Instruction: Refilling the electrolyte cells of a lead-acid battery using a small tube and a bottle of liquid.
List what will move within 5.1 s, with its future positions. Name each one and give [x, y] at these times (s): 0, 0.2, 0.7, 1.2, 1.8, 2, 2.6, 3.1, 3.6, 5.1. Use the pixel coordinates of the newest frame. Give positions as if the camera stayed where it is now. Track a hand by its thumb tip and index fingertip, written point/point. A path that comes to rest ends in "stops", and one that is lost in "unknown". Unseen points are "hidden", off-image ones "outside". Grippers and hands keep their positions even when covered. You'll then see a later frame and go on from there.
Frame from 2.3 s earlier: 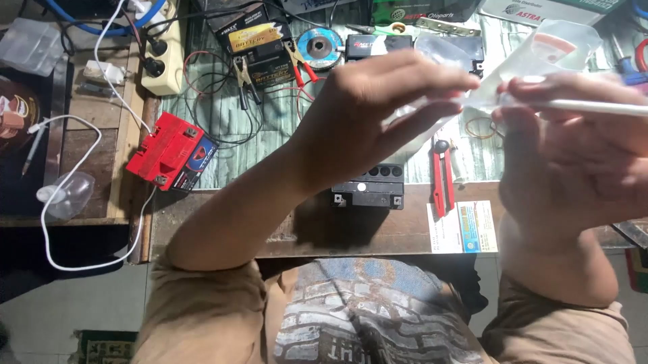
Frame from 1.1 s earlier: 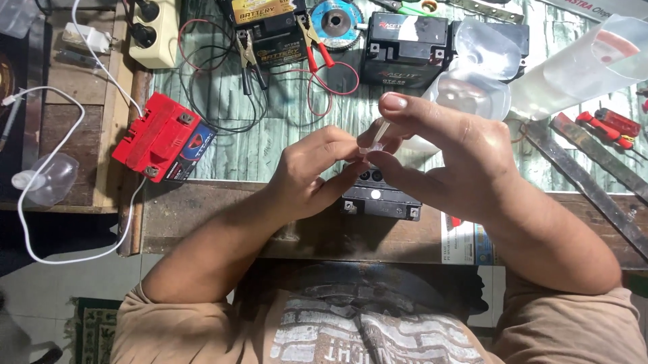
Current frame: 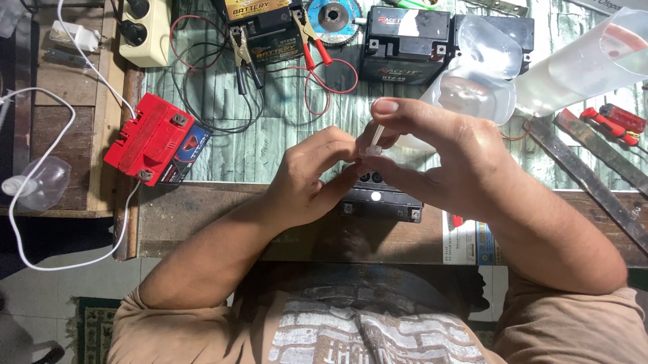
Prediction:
small clear syringe with white plunger: [373, 150] [372, 149] [372, 149] [371, 149] [371, 148] [371, 148] [369, 151] [367, 156] [367, 159] [540, 69]
left hand: [362, 166]/[367, 158] [364, 167]/[371, 154] [363, 165]/[373, 155] [363, 165]/[373, 155] [364, 165]/[372, 154] [362, 166]/[373, 155] [365, 166]/[373, 155] [365, 165]/[372, 159] [366, 167]/[371, 157] [525, 86]/[541, 60]
right hand: [371, 165]/[383, 103] [371, 164]/[381, 100] [369, 161]/[390, 111] [369, 158]/[379, 117] [365, 156]/[376, 125] [369, 157]/[380, 131] [371, 158]/[376, 139] [372, 158]/[366, 143] [373, 159]/[368, 151] [518, 59]/[563, 55]

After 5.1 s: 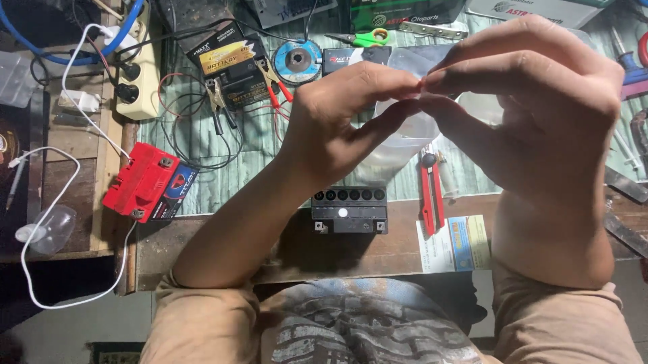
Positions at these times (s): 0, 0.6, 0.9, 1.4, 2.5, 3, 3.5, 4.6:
small clear syringe with white plunger: [419, 93] [402, 87] [405, 84] [406, 88] [408, 87] [410, 90] [413, 92] [416, 97]
left hand: [416, 107]/[418, 86] [407, 101]/[403, 80] [401, 100]/[406, 82] [402, 103]/[403, 88] [404, 105]/[400, 98] [405, 106]/[401, 96] [406, 110]/[405, 96] [406, 111]/[406, 103]
right hand: [401, 87]/[430, 81] [399, 74]/[409, 75] [396, 73]/[419, 70] [395, 72]/[429, 58] [406, 67]/[443, 45] [418, 57]/[463, 47] [425, 55]/[474, 59] [451, 59]/[501, 79]

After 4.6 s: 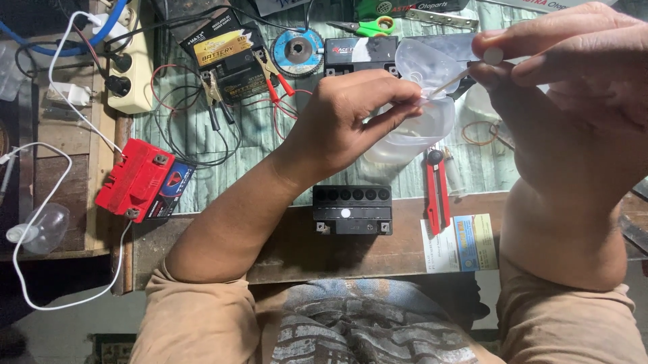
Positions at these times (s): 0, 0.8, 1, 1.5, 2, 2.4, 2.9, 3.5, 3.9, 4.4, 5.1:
small clear syringe with white plunger: [430, 95] [444, 128] [449, 159] [347, 167] [334, 172] [334, 171] [334, 172] [334, 170] [333, 172] [330, 175] [326, 179]
left hand: [418, 110]/[419, 102] [411, 131]/[420, 120] [404, 173]/[418, 156] [341, 189]/[346, 172] [337, 188]/[337, 174] stops
right hand: [472, 54]/[529, 78] [412, 132]/[591, 153] [432, 171]/outside [345, 188]/[350, 119] [336, 189]/[326, 136] [336, 186]/[324, 136] [336, 189]/[324, 136] [336, 181]/[325, 145] [335, 184]/[325, 151] [336, 180]/[322, 158] [328, 184]/[316, 170]

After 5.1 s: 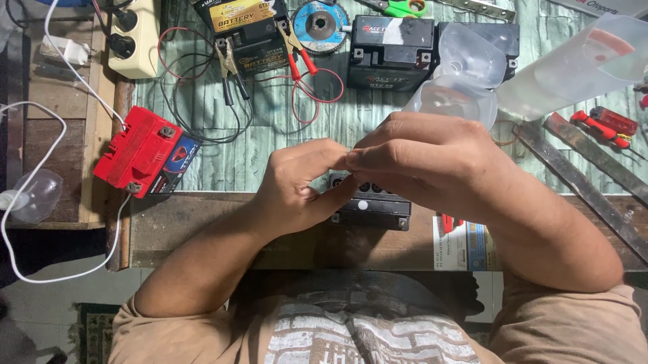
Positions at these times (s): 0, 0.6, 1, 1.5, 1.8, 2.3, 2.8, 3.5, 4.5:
small clear syringe with white plunger: [354, 170] [354, 171] [356, 173] [439, 161] [502, 109] [482, 79] [487, 79] [484, 80] [489, 84]
left hand: [359, 175]/[362, 169] [360, 176]/[363, 169] [363, 179]/[367, 172] [441, 181]/[431, 163] [493, 118]/[509, 98] [472, 96]/[480, 75] [470, 98]/[472, 82] [465, 98]/[469, 84] [464, 103]/[470, 88]
right hand: [360, 176]/[349, 160] [364, 178]/[352, 167] [369, 183]/[359, 170] [454, 189]/[463, 168] [502, 102]/[521, 96] [476, 65]/[503, 61] [489, 51]/[511, 57] [501, 32]/[544, 55] [547, 28]/[600, 66]

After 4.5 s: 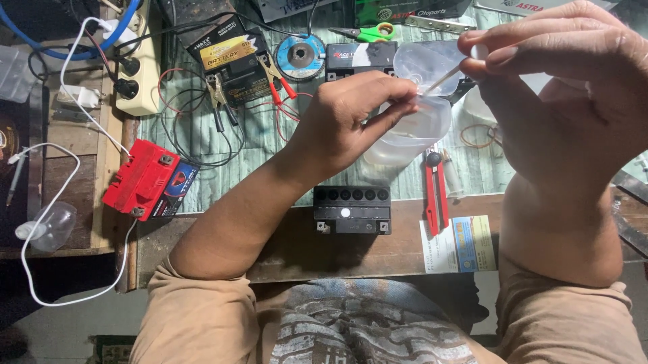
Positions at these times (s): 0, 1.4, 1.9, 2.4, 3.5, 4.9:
small clear syringe with white plunger: [427, 92] [384, 187] [340, 179] [334, 175] [333, 176] [326, 182]
left hand: [414, 111]/[416, 97] [373, 187]/[381, 167] [341, 188]/[338, 185] [341, 186]/[337, 182] [341, 186]/[343, 181] [338, 186]/[337, 182]
right hand: [460, 43]/[503, 69] [388, 202]/[443, 200] [342, 196]/[320, 148] [337, 187]/[308, 147] [336, 184]/[305, 148] [334, 185]/[320, 170]

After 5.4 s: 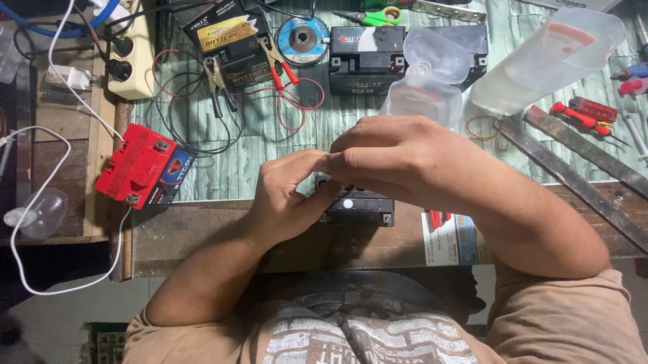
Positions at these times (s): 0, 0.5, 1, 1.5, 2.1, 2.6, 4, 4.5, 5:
small clear syringe with white plunger: [328, 173] [326, 174] [420, 144] [436, 67] [429, 65] [431, 66] [438, 73] stops
left hand: [341, 178]/[344, 168] [341, 180]/[343, 169] [415, 155]/[424, 134] [437, 84]/[443, 65] [426, 83]/[429, 64] [429, 83]/[425, 73] [428, 89]/[428, 78] stops
right hand: [336, 175]/[333, 166] [338, 180]/[323, 163] [426, 150]/[435, 130] [422, 50]/[448, 53] [418, 46]/[447, 37] [428, 31]/[456, 38] [471, 29]/[532, 31] [490, 27]/[550, 35] [484, 31]/[541, 24]

